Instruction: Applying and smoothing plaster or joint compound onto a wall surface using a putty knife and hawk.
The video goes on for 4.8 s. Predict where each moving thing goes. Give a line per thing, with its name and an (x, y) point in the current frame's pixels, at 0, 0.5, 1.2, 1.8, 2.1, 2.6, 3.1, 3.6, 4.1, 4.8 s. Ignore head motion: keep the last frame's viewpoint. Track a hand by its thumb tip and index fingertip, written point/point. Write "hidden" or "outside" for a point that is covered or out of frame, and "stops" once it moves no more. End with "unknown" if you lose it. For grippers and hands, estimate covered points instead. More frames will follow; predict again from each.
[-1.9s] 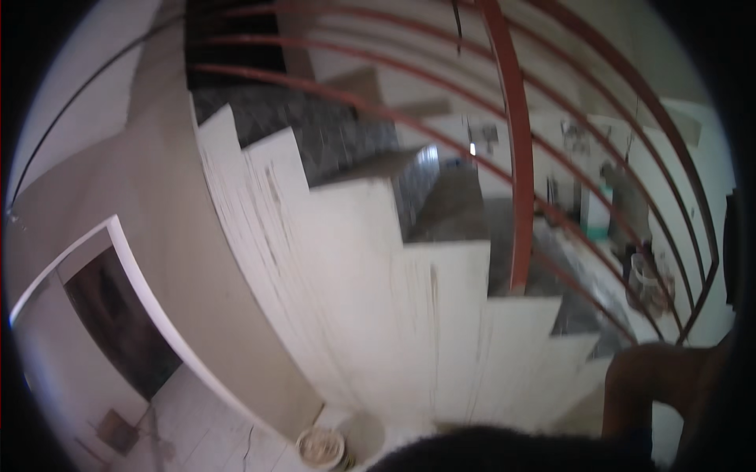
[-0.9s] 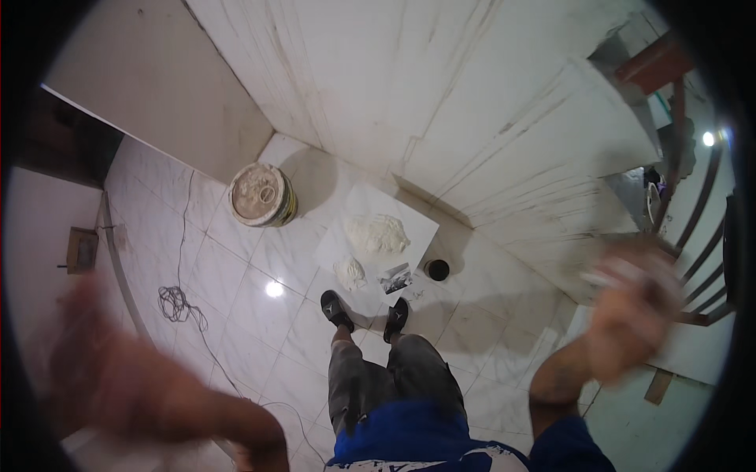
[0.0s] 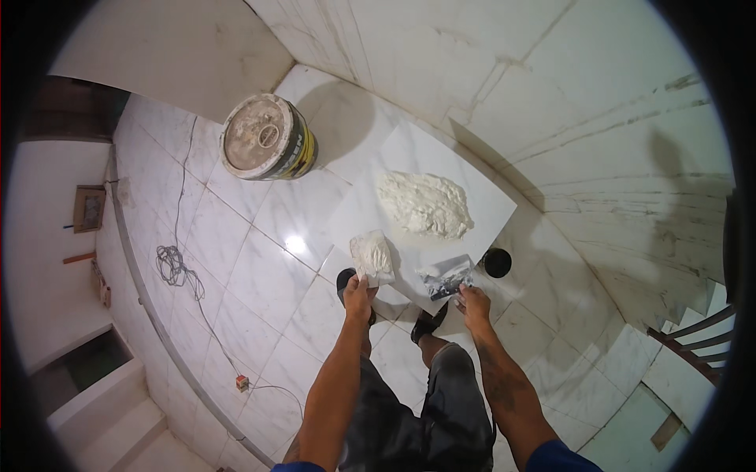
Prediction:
light metal scraper with white putty: (372, 258) (298, 278) hidden hidden hidden hidden hidden hidden hidden hidden
dark metal scraper with black grip: (448, 277) (516, 313) (108, 140) hidden hidden hidden hidden hidden hidden hidden
left hand: (364, 272)/(366, 269) (288, 290)/(298, 270) (36, 167)/(46, 153) unknown
right hand: (461, 283)/(465, 286) (545, 296)/(528, 277) (96, 107)/(135, 85) unknown

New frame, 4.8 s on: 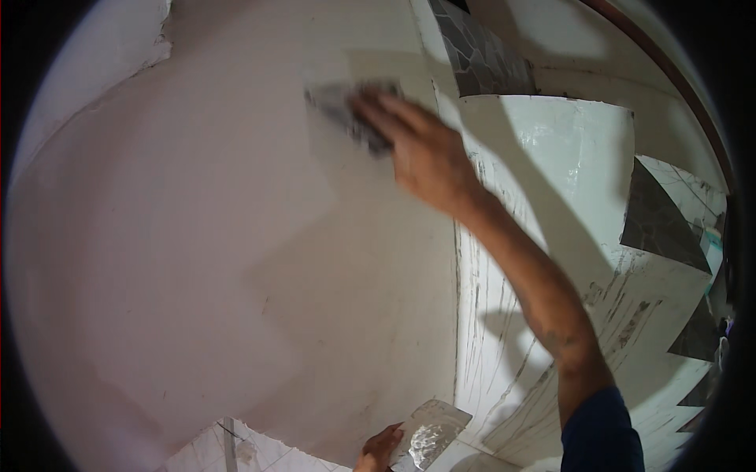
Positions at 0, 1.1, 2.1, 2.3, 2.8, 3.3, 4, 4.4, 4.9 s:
light metal scraper with white putty: (428, 439) (410, 446) (412, 451) (403, 445) (405, 414) (396, 427) (400, 391) (415, 384) (413, 390)
dark metal scraper with black grip: (354, 114) hidden (364, 32) (406, 216) (388, 38) (345, 93) (482, 370) (456, 397) (431, 92)
left hand: (398, 438)/(400, 427) (382, 453)/(379, 437) (378, 442)/(377, 431) (370, 431)/(373, 421) (371, 407)/(385, 393) (369, 430)/(369, 413) (367, 382)/(378, 369) (386, 376)/(394, 368) (382, 384)/(392, 374)
right hand: (397, 139)/(356, 98) (392, 1)/outside (409, 58)/(383, 24) (431, 229)/(405, 197) (425, 78)/(397, 46) (380, 121)/(357, 89) (497, 368)/(478, 361) (479, 404)/(457, 393) (456, 109)/(437, 107)

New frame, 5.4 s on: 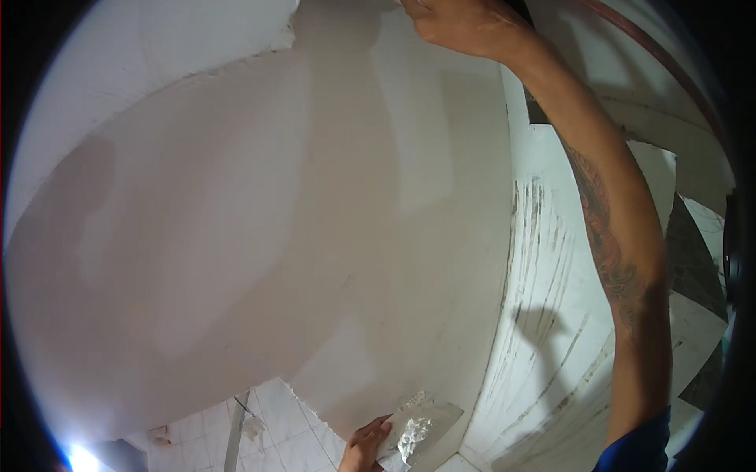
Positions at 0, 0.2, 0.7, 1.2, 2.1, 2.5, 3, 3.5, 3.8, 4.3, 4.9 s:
light metal scraper with white putty: (417, 433) (424, 436) (417, 444) (412, 450) (416, 403) (441, 409) (425, 425) (417, 438) (416, 434) (422, 432) (421, 430)
dark metal scraper with black grip: (458, 232) (446, 267) (421, 329) outside (471, 407) (481, 426) (493, 181) (479, 280) (475, 359) (462, 199) (504, 302)
left hand: (393, 437)/(388, 417) (395, 431)/(396, 420) (389, 439)/(393, 427) (386, 449)/(393, 439) (391, 392)/(408, 382) (410, 400)/(423, 396) (399, 412)/(412, 405) (394, 424)/(405, 418) (395, 421)/(404, 413) stops
right hand: (412, 4)/outside (413, 44)/(380, 14) (438, 336)/(419, 313) (435, 16)/outside (489, 412)/(469, 403) (504, 425)/(483, 420) (528, 196)/(502, 169) (491, 285)/(476, 268) (485, 365)/(473, 345) (495, 216)/(474, 187) (509, 312)/(504, 283)

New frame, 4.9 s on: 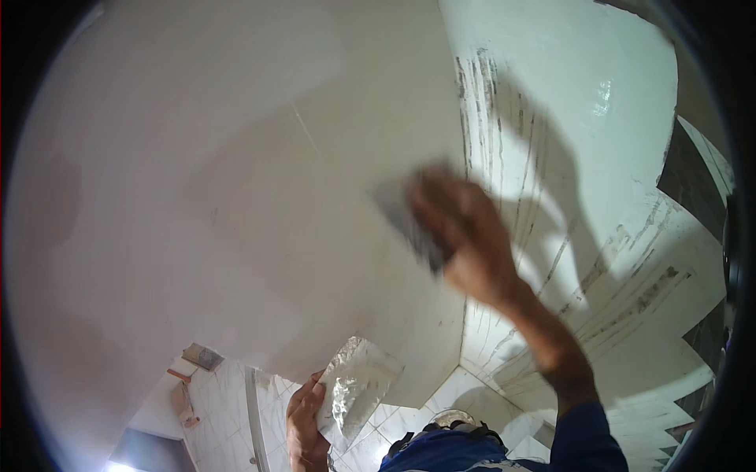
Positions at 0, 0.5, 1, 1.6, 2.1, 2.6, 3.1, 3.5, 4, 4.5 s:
light metal scraper with white putty: (354, 389) (354, 389) (365, 361) (407, 357) (395, 358) (395, 367) (394, 369) stops
dark metal scraper with black grip: (418, 218) (363, 176) (453, 313) (457, 360) (506, 139) (488, 159) (503, 178) (435, 224) (490, 132) (497, 97)
left hand: (318, 383)/(333, 367) (316, 385)/(332, 370) (328, 359)/(341, 342) (376, 343)/(389, 331) (368, 347)/(381, 335) (369, 352)/(381, 343) (367, 353)/(382, 344) (365, 354)/(379, 345) (361, 357)/(372, 345) (364, 357)/(367, 347)
right hand: (434, 230)/(406, 192) (394, 190)/(352, 169) (468, 329)/(445, 306) (475, 366)/(449, 358) (513, 154)/(512, 157) (483, 184)/(486, 163) (498, 203)/(500, 188) (450, 248)/(450, 207) (484, 160)/(492, 136) (491, 126)/(496, 104)

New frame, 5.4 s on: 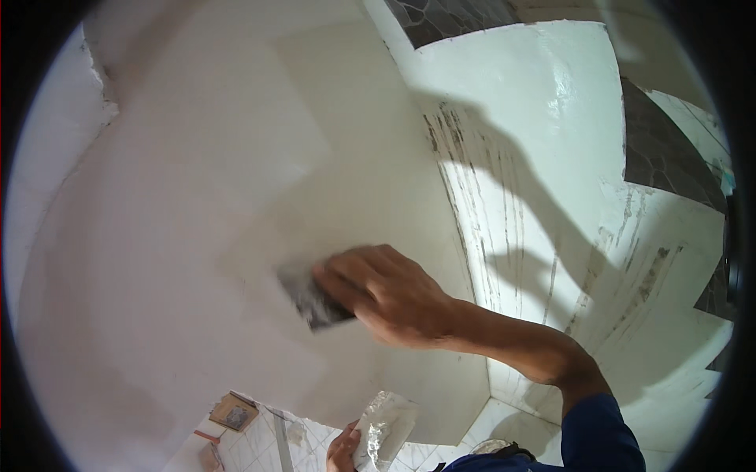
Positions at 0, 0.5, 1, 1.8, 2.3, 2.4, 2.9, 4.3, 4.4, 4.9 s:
light metal scraper with white putty: (384, 432) (382, 427) (380, 429) (379, 436) (375, 444) (373, 447) (368, 457) (364, 448) (366, 446) (365, 442)
dark metal scraper with black grip: (319, 291) (250, 211) (239, 104) (257, 257) (307, 161) (319, 254) (404, 130) (391, 337) (410, 322) (374, 360)
left hand: (354, 430)/(358, 419) (365, 445)/(358, 421) (351, 435)/(362, 422) (350, 440)/(362, 427) (348, 441)/(354, 431) (344, 444)/(350, 433) (338, 451)/(341, 443) (333, 442)/(349, 429) (333, 440)/(347, 427) (333, 437)/(346, 422)
right hand: (361, 266)/(341, 230) (291, 222)/(277, 192) (283, 147)/(278, 121) (313, 219)/(276, 196) (356, 183)/(322, 150) (350, 261)/(317, 235) (425, 162)/(410, 131) (416, 341)/(396, 313) (432, 323)/(419, 296) (395, 370)/(378, 348)

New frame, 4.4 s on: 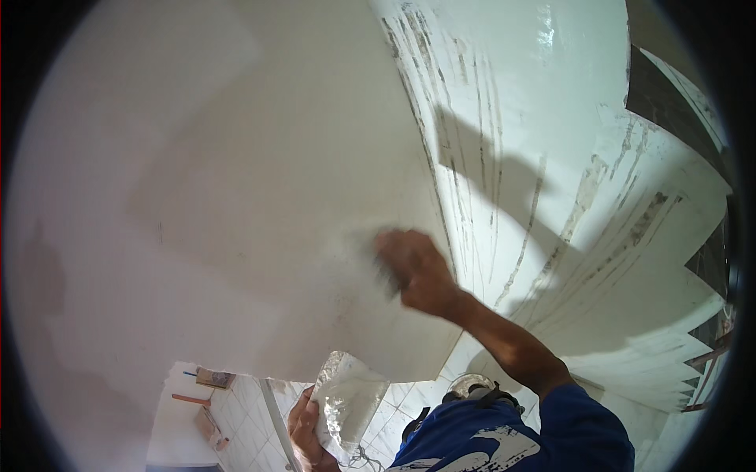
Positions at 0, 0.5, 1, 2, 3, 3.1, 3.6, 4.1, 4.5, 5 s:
light metal scraper with white putty: (345, 404) (344, 399) (372, 358) (436, 280) (416, 309) (404, 312) (398, 327) stops
dark metal scraper with black grip: (380, 258) (343, 304) (473, 265) (451, 324) (491, 314) (481, 284) outside outside (200, 53) (170, 79)
left hand: (309, 400)/(323, 382) (308, 398)/(320, 378) (334, 352)/(346, 332) (408, 293)/(430, 283) (378, 308)/(384, 297) (369, 309)/(379, 298) (363, 325)/(373, 311) (362, 334)/(363, 319) (368, 331)/(364, 316) (368, 338)/(363, 320)
right hand: (406, 258)/(389, 227) (367, 314)/(346, 290) (491, 258)/(477, 240) (477, 337)/(458, 325) (513, 312)/(483, 311) (516, 270)/(476, 275) outside outside (255, 36)/(237, 24) (227, 58)/(192, 40)

